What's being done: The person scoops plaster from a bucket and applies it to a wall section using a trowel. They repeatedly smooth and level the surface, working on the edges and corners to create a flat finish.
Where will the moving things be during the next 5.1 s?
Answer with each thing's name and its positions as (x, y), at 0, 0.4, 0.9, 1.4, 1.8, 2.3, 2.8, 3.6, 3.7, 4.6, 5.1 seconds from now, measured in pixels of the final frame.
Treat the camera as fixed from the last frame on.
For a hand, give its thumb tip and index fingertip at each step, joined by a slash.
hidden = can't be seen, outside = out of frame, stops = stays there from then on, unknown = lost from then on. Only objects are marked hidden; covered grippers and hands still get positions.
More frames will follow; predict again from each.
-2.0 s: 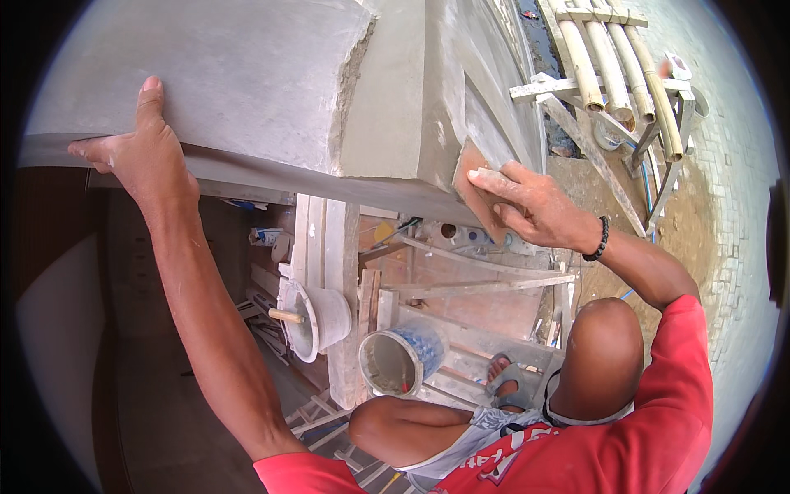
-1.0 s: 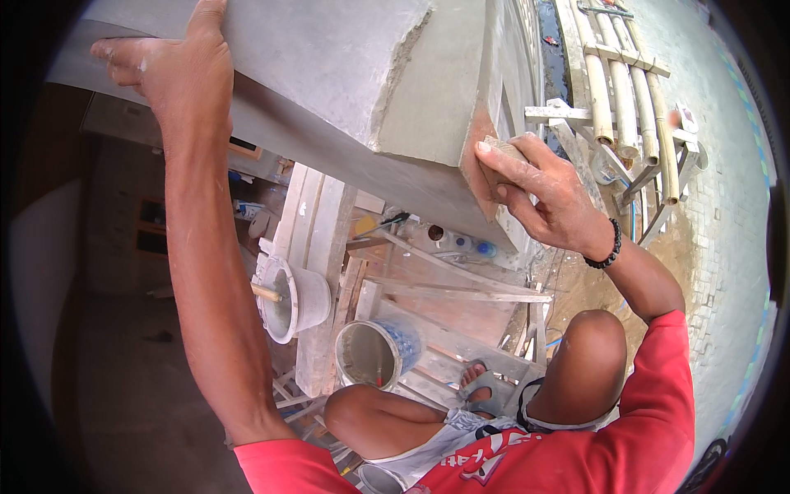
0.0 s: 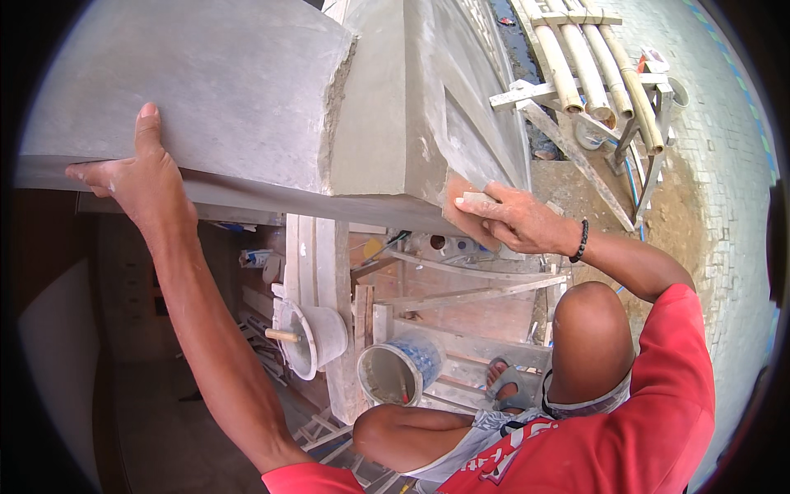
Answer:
rectangular wooden plastering trowel: (472, 211) (470, 198) (474, 193) (484, 183) (479, 217) (479, 208) (477, 200) (439, 113) (457, 182) (518, 247) (479, 329)
left hand: (154, 106)/(82, 176) (155, 103)/(82, 173) (162, 101)/(89, 170) (160, 105)/(79, 167) (165, 96)/(88, 166) (157, 104)/(86, 170) (152, 104)/(82, 173) (162, 99)/(84, 162) (159, 104)/(74, 163) (280, 289)/(234, 263) (444, 369)/(451, 272)
right hand: (485, 219)/(439, 196) (488, 202)/(442, 177) (495, 196)/(454, 167) (495, 185)/(462, 145) (495, 215)/(458, 180) (493, 207)/(460, 173) (496, 210)/(459, 182) (454, 112)/(415, 69) (472, 177)/(436, 138) (539, 257)/(502, 186) (487, 293)/(450, 289)

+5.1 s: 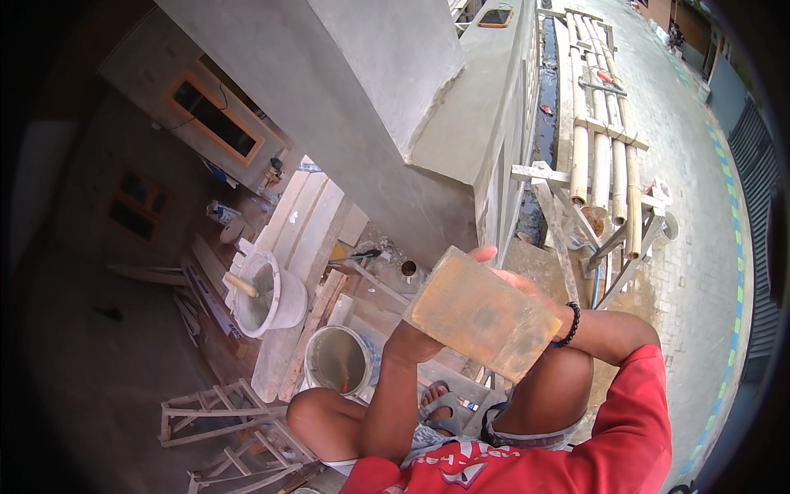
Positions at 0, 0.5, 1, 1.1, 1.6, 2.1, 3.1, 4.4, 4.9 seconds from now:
rectangular wooden plastering trowel: (481, 314) (443, 204) (440, 220) (437, 197) (435, 188) (448, 198) (482, 275) (522, 238) (466, 291)
left hand: (453, 333)/(474, 261) (450, 223)/(428, 182) (447, 232)/(431, 199) (446, 216)/(428, 182) (443, 210)/(425, 179) (455, 216)/(438, 183) (477, 287)/(467, 255) (443, 265)/(432, 245) (466, 299)/(458, 248)
right hand: (497, 286)/(462, 279) (500, 290)/(492, 286) (503, 299)/(496, 295) (503, 301)/(495, 297) (502, 304)/(495, 299) (503, 305)/(494, 300) (518, 256)/(507, 254) (527, 249)/(530, 210) (485, 276)/(459, 265)

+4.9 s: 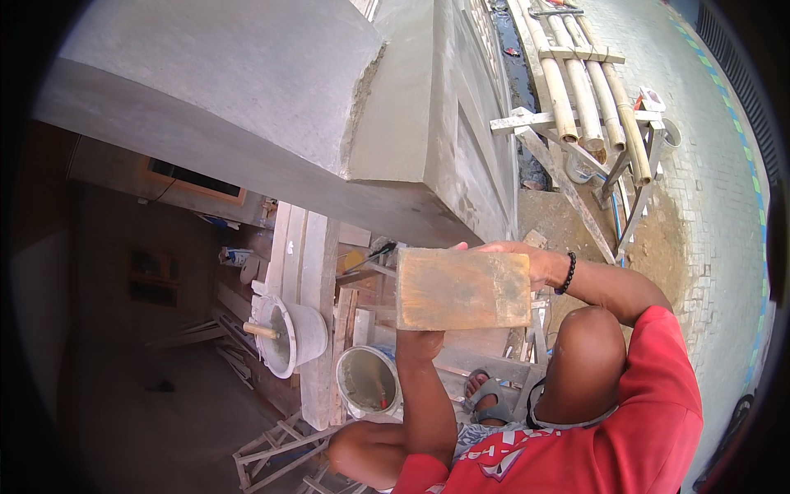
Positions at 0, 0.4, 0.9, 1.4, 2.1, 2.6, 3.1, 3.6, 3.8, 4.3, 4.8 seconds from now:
rectangular wooden plastering trowel: (463, 290) (412, 209) (409, 210) (402, 197) (482, 300) (489, 106) (443, 107) (434, 109) (445, 11) (444, 137) (488, 145)
left hand: (461, 304)/(439, 249) (423, 220)/(385, 196) (422, 218)/(387, 197) (415, 214)/(382, 192) (419, 306)/(457, 244) (398, 264)/(373, 241) (370, 267)/(354, 247) (172, 197)/(149, 199) (171, 64)/(103, 126) (200, 55)/(106, 99) (209, 47)/(112, 77)
right hand: (480, 267)/(452, 260) (496, 259)/(485, 253) (505, 265)/(495, 256) (508, 271)/(499, 263) (510, 272)/(481, 266) (534, 107)/(492, 59) (471, 97)/(427, 78) (461, 97)/(424, 83) (463, 7)/outside (462, 159)/(455, 109) (481, 139)/(480, 101)

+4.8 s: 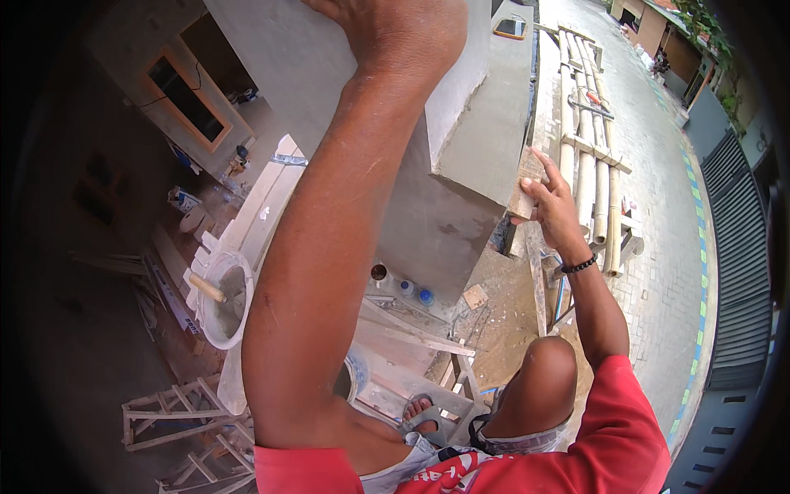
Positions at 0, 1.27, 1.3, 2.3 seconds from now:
rectangular wooden plastering trowel: (525, 198) (501, 169) (499, 174) (487, 170)
right hand: (525, 191)/(531, 160) (498, 144)/(516, 150) (496, 148)/(512, 151) (481, 139)/(502, 149)

